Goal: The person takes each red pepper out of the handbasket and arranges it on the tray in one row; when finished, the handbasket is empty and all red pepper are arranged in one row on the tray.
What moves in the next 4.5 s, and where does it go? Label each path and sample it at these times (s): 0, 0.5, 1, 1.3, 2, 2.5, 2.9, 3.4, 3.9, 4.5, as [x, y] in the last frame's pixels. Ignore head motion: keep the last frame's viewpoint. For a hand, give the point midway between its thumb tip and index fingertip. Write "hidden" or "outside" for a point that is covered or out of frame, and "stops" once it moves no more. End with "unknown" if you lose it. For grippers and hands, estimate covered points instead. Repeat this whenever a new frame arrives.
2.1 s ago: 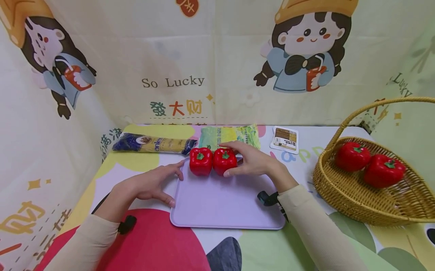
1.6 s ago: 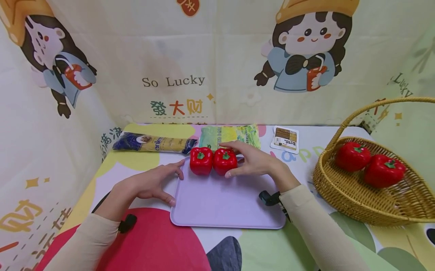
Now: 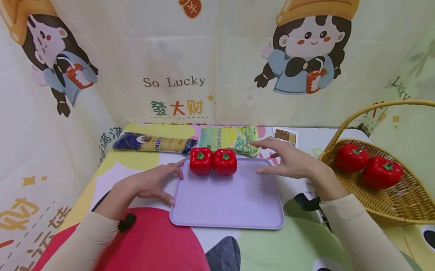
right hand: [254, 159] [268, 157] [283, 152] [290, 151] [310, 155] [321, 153] [336, 151] [343, 151] [346, 150] [350, 151]

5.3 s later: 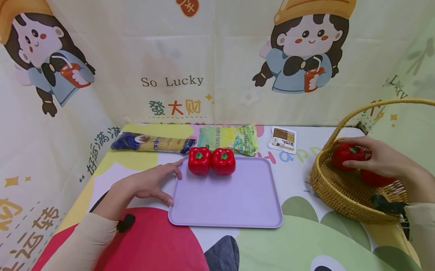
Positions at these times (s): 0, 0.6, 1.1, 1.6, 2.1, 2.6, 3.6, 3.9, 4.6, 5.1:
red bell pepper: [348, 157] [345, 157] [345, 157] [348, 157] [346, 158] [339, 158] [309, 159] [299, 160] [278, 158] [268, 160]
right hand: [344, 154] [341, 156] [342, 155] [347, 153] [347, 153] [341, 154] [310, 157] [299, 159] [277, 157] [266, 159]

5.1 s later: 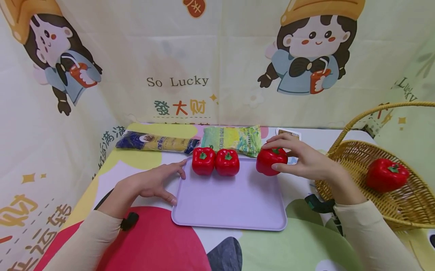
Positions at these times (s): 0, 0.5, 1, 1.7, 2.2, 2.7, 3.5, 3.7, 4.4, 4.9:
red bell pepper: [272, 161] [263, 161] [257, 163] [253, 163] [252, 162] stops
right hand: [270, 160] [261, 160] [253, 162] [249, 161] [249, 161] [248, 160] [248, 164] [247, 164] [245, 163] [249, 163]

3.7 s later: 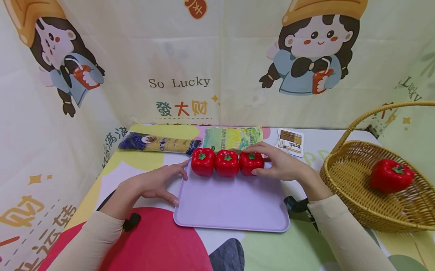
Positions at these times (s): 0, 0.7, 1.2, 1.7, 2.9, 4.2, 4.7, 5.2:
right hand: [249, 164] [247, 164] [251, 163] [257, 163] [282, 163] [313, 158] [327, 157] [341, 157]

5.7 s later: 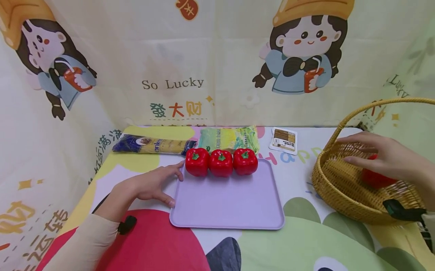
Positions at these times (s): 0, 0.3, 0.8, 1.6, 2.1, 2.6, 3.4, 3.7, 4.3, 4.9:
red bell pepper: [380, 172] [380, 172] [380, 172] [377, 170] [376, 172] [372, 172] [357, 164] [354, 163] [347, 160] [338, 153]
right hand: [347, 153] [351, 153] [356, 154] [364, 154] [366, 163] [365, 170] [354, 165] [353, 163] [348, 162] [338, 157]

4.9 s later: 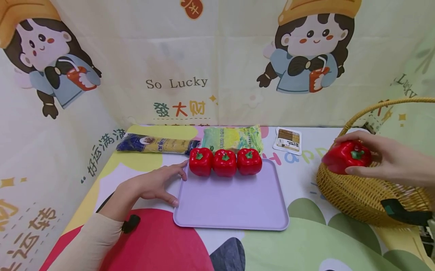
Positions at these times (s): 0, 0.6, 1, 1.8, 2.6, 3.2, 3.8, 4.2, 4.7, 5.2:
red bell pepper: [347, 157] [330, 154] [319, 155] [301, 158] [283, 163] [278, 166] [274, 164] stops
right hand: [344, 158] [328, 156] [318, 157] [299, 159] [281, 166] [275, 168] [273, 163] [273, 163] [272, 163] [273, 159]

